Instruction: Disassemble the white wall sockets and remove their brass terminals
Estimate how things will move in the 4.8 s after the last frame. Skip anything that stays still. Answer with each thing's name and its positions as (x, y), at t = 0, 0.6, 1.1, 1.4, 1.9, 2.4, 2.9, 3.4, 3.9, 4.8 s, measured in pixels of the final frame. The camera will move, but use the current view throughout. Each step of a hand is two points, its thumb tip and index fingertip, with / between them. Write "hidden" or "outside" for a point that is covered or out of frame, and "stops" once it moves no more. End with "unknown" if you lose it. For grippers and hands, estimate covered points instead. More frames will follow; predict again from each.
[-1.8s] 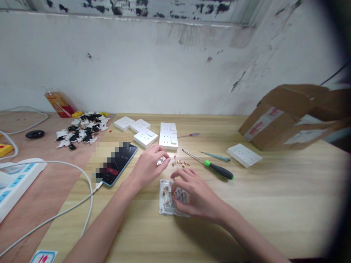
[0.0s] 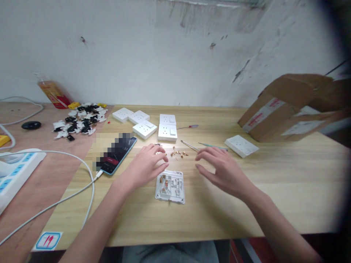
green and black screwdriver: (211, 154) (213, 153) (219, 137) (198, 139) (204, 138) (205, 142) (204, 142) (203, 143) (201, 144) (206, 142)
left hand: (168, 165)/(168, 165) (164, 194)/(169, 184) (166, 190)/(170, 178) (167, 189)/(170, 177) (164, 180)/(165, 164) (165, 158)/(166, 157) (165, 159)/(165, 157) (163, 159)/(164, 158) (163, 160)/(165, 159) (169, 188)/(170, 177)
right hand: (199, 165)/(198, 163) (220, 159)/(216, 150) (233, 123)/(231, 124) (205, 130)/(206, 129) (215, 128)/(215, 127) (218, 131)/(218, 131) (218, 131)/(217, 131) (215, 134)/(215, 131) (208, 136)/(214, 127) (216, 132)/(220, 126)

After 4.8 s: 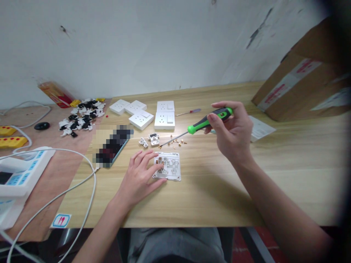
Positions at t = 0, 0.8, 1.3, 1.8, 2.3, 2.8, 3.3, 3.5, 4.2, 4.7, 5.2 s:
green and black screwdriver: (197, 127) (200, 128) (197, 133) (192, 136) (191, 137) (182, 139) (179, 141) (177, 141) (170, 141) stops
small screw: (161, 146) (163, 151) (163, 159) (163, 160) (163, 161) (159, 159) hidden hidden hidden hidden hidden
right hand: (208, 115)/(213, 107) (213, 112)/(217, 106) (206, 117)/(208, 110) (198, 124)/(202, 113) (196, 126)/(200, 113) (184, 132)/(187, 113) (180, 134)/(183, 116) (176, 133)/(179, 115) (168, 133)/(169, 115) stops

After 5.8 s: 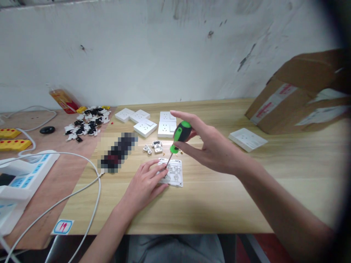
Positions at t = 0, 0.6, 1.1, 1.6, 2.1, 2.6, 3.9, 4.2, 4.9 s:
green and black screwdriver: (176, 144) (171, 145) (172, 146) (169, 146) (169, 148) (172, 146) (170, 145) (169, 146) (167, 146)
right hand: (177, 143)/(172, 113) (162, 143)/(160, 121) (162, 141)/(159, 124) (163, 141)/(157, 121) (164, 143)/(155, 121) (164, 136)/(163, 119) (165, 139)/(157, 127) (162, 140)/(155, 128) (161, 140)/(151, 128)

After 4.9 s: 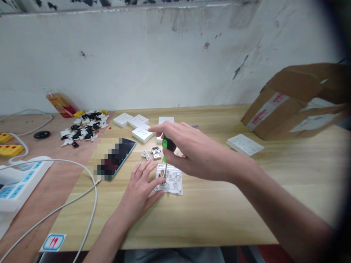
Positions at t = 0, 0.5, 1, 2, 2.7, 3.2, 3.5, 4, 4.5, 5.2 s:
right hand: (161, 148)/(150, 135) (161, 141)/(159, 134) (164, 151)/(152, 134) (161, 147)/(164, 141) (160, 148)/(159, 135) (162, 154)/(148, 137) (161, 150)/(152, 135) (161, 148)/(157, 137) (164, 146)/(157, 133) (168, 147)/(154, 132)

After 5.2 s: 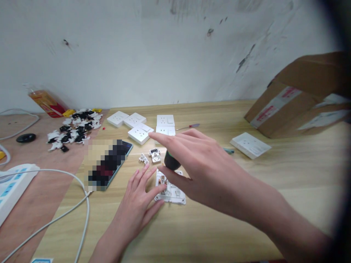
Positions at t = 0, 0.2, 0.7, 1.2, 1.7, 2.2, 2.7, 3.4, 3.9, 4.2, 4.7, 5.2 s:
green and black screwdriver: (171, 164) (168, 161) (172, 161) (166, 166) (182, 165) (227, 151) (209, 162) stops
brass terminal: hidden hidden hidden hidden hidden (179, 158) (179, 158) (178, 156) (174, 175) (174, 174) (175, 180) (175, 184)
left hand: (161, 197)/(165, 187) (160, 197)/(164, 187) (161, 197)/(164, 187) (160, 197)/(164, 186) (160, 197)/(167, 186) (160, 198)/(166, 186) (160, 199)/(166, 187) (155, 192)/(161, 184) (167, 183)/(174, 171) (168, 180)/(173, 170) (167, 187)/(168, 170) (167, 193)/(169, 174)
right hand: (170, 157)/(151, 139) (167, 157)/(152, 133) (162, 154)/(159, 138) (166, 160)/(154, 140) (182, 160)/(175, 132) (231, 153)/(245, 150) (207, 163)/(209, 161) (179, 155)/(177, 158) (177, 173)/(178, 184) (177, 173)/(178, 184) (178, 182)/(178, 183) (178, 187)/(180, 190)

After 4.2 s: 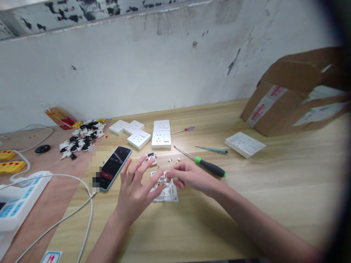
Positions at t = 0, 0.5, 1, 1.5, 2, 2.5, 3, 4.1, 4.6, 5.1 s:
brass terminal: (165, 175) (168, 180) (168, 184) (166, 184) (166, 184) (166, 184) hidden hidden hidden hidden
brass terminal: (178, 160) hidden hidden hidden (178, 163) (175, 165) (165, 179) (164, 180) (163, 181) (162, 182)
left hand: (160, 180)/(163, 171) (161, 187)/(161, 172) (161, 192)/(161, 175) (161, 192)/(161, 176) (158, 189)/(159, 174) (160, 192)/(160, 176) stops
right hand: (167, 173)/(168, 183) (169, 182)/(170, 183) (170, 186)/(172, 190) (175, 172)/(174, 171) (181, 163)/(179, 162) (176, 166)/(176, 167) (167, 180)/(166, 180) (167, 180)/(166, 179) (166, 181)/(165, 181) (162, 183)/(163, 180)

